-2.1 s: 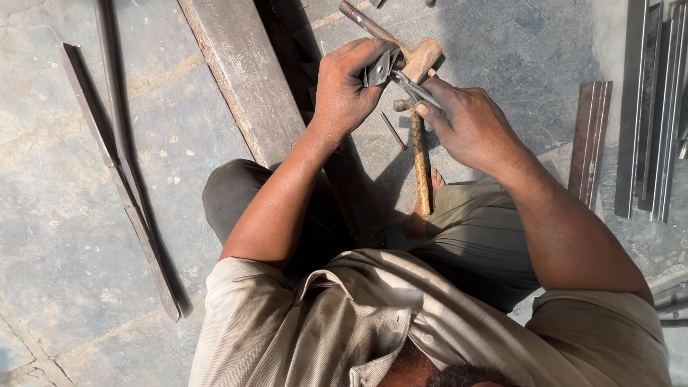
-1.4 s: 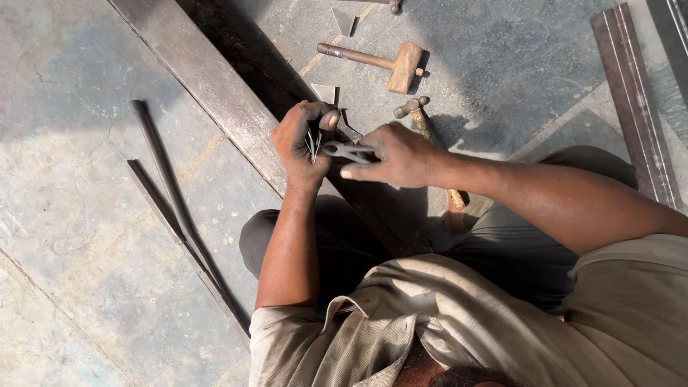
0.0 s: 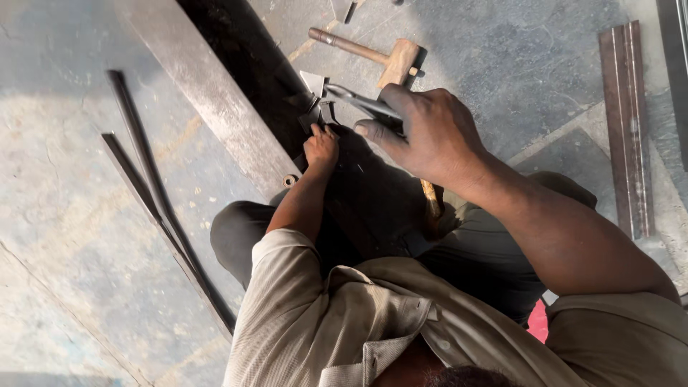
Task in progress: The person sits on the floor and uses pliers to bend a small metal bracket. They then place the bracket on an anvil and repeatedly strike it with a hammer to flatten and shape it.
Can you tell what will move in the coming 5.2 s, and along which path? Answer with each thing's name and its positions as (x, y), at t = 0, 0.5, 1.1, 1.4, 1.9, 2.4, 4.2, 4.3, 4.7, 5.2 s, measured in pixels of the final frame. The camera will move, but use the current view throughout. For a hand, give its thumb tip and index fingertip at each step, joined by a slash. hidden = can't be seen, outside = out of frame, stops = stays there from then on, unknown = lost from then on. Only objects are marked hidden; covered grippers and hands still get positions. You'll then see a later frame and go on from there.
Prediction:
steel pliers: (360, 102) (368, 112) (368, 103) (374, 73) (347, 134) (357, 131) hidden (358, 135) (362, 122) (379, 114)
bunch of small sheet-metal pieces: hidden hidden hidden (349, 88) (314, 117) (310, 119) hidden hidden hidden (332, 110)
left hand: (331, 123)/(325, 125) (336, 129)/(329, 117) (346, 132)/(344, 129) (366, 91)/(352, 80) (330, 116)/(321, 99) (332, 114)/(322, 101) (347, 168)/(342, 159) (346, 169)/(341, 159) (355, 156)/(349, 151) (347, 102)/(341, 87)
right hand: (363, 131)/(393, 121) (373, 136)/(397, 117) (382, 130)/(398, 121) (385, 99)/(393, 96) (360, 154)/(362, 138) (360, 153)/(365, 140) unknown

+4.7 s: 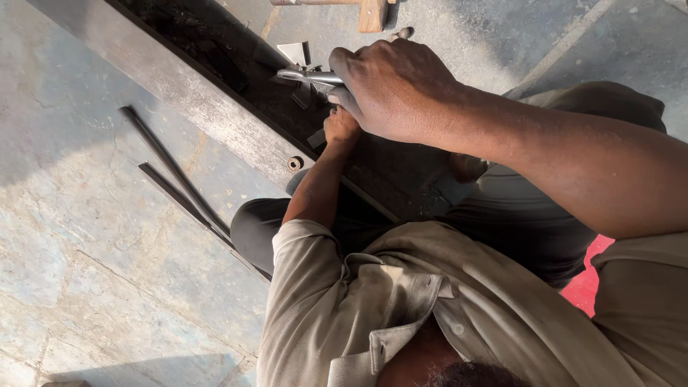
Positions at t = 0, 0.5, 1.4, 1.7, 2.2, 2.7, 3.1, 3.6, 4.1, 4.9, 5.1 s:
steel pliers: (314, 77) (326, 58) (335, 99) (337, 88) (326, 124) (344, 82) (345, 83) (348, 85) (339, 93) (363, 56) (371, 111)
bunch of small sheet-metal pieces: hidden (290, 73) (278, 110) (279, 102) (262, 145) (314, 80) (354, 123) hidden hidden (294, 102) (261, 148)
flat metal plate with a hole: hidden hidden hidden hidden hidden hidden hidden hidden hidden (306, 72) (272, 120)
left hand: (357, 109)/(350, 106) (299, 60)/(292, 45) (295, 108)/(270, 87) (294, 101)/(273, 79) (285, 133)/(270, 121) (326, 67)/(323, 70) (369, 118)/(362, 125) (358, 133)/(348, 139) (359, 125)/(345, 130) (310, 79)/(304, 71) (282, 133)/(245, 111)
right hand: (344, 94)/(351, 65) (334, 88)/(376, 83) (341, 132)/(344, 108) (338, 121)/(345, 98) (314, 167)/(347, 154) (338, 116)/(358, 86) (383, 89)/(392, 61) (355, 112)/(372, 70) (358, 114)/(380, 82) (369, 85)/(391, 73) (373, 138)/(379, 128)

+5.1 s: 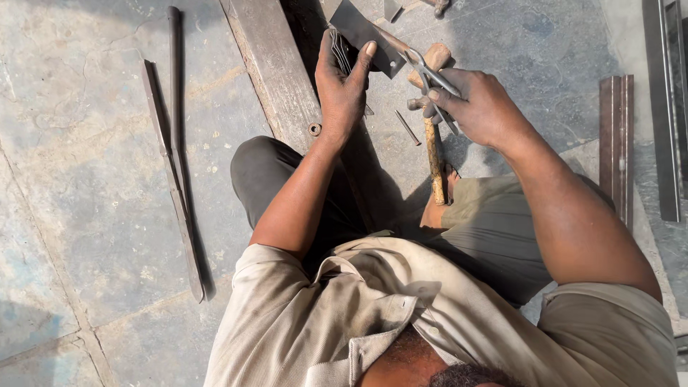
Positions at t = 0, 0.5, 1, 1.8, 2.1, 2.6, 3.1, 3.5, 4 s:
steel pliers: (432, 81) (431, 84) (417, 95) (408, 96) (409, 102) (387, 139) (405, 112) (410, 187) (410, 187)
bunch of small sheet-metal pieces: (341, 54) (348, 77) (364, 90) (361, 97) (357, 98) (341, 96) (337, 83) (374, 112) (380, 130)
flat metal plate with a hole: (367, 38) (347, 42) (363, 52) (359, 56) (360, 61) (356, 78) (356, 66) (393, 99) (412, 106)
left hand: (373, 46)/(347, 22) (341, 38)/(349, 41) (355, 51)/(368, 54) (349, 52)/(362, 59) (350, 59)/(360, 58) (352, 75)/(357, 58) (356, 62)/(353, 65) (391, 98)/(387, 104) (383, 114)/(382, 72)
right hand: (429, 94)/(432, 95) (428, 100)/(422, 79) (425, 94)/(404, 72) (418, 99)/(407, 74) (388, 113)/(414, 95) (375, 149)/(397, 142) (395, 116)/(419, 96) (402, 119)/(404, 121) (422, 130)/(431, 128)

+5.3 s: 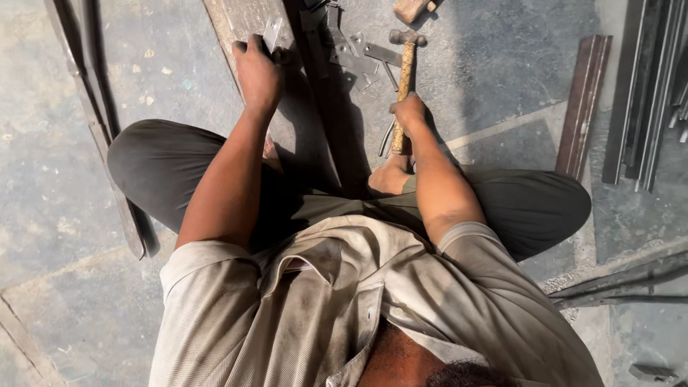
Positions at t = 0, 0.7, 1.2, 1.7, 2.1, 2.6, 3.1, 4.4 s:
ball-peen hammer with yellow patterned handle: (404, 86) (386, 70) (350, 92) (366, 80) (336, 76) (325, 73) (325, 71) (334, 71)
flat metal plate with a hole: (271, 34) (280, 50) (293, 91) (296, 97) (299, 100) (298, 95) (297, 91) (290, 88)
left hand: (274, 54)/(260, 38) (277, 59)/(268, 53) (284, 69)/(241, 77) (275, 80)/(274, 85) (279, 81)/(281, 95) (276, 83)/(278, 90) (281, 80)/(278, 88) (272, 64)/(261, 72)
right hand: (385, 104)/(399, 94) (380, 60)/(379, 78) (314, 107)/(322, 104) (345, 98)/(349, 75) (334, 95)/(340, 62) (329, 87)/(329, 58) (329, 89)/(330, 58) (332, 84)/(336, 55)

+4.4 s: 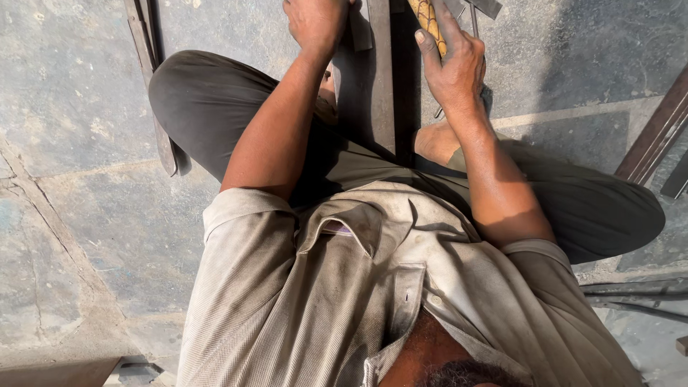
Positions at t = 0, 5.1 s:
ball-peen hammer with yellow patterned handle: (427, 16) (444, 53)
right hand: (417, 32)/outside (424, 86)/(430, 85)

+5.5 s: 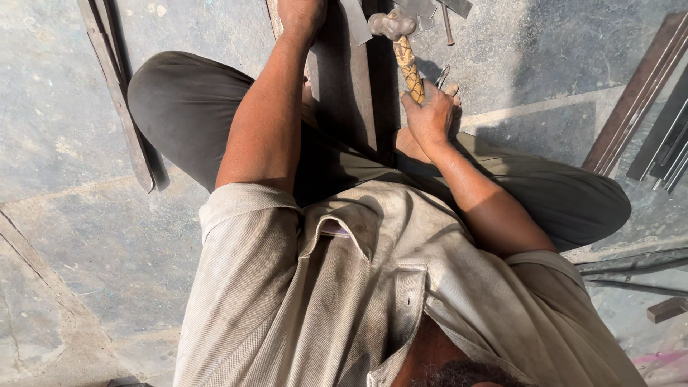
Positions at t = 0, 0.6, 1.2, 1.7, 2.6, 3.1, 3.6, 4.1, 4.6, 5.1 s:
ball-peen hammer with yellow patterned handle: (407, 65) (406, 98) (411, 93) (411, 93) (410, 104) (466, 5) (439, 37) (453, 35) (457, 46) (507, 80)
flat metal plate with a hole: hidden outside outside outside (342, 8) (342, 8) (342, 8) (342, 8) (342, 8) hidden
flat metal plate with a hole: (457, 5) outside outside outside outside (339, 29) (345, 41) (346, 46) (352, 32) (342, 40)
right hand: (400, 91)/(409, 83) (388, 102)/(398, 100) outside outside (386, 93)/(394, 85) (437, 10)/outside (410, 61)/(423, 61) (419, 58)/(434, 60) (429, 64)/(435, 64) (443, 92)/(448, 63)

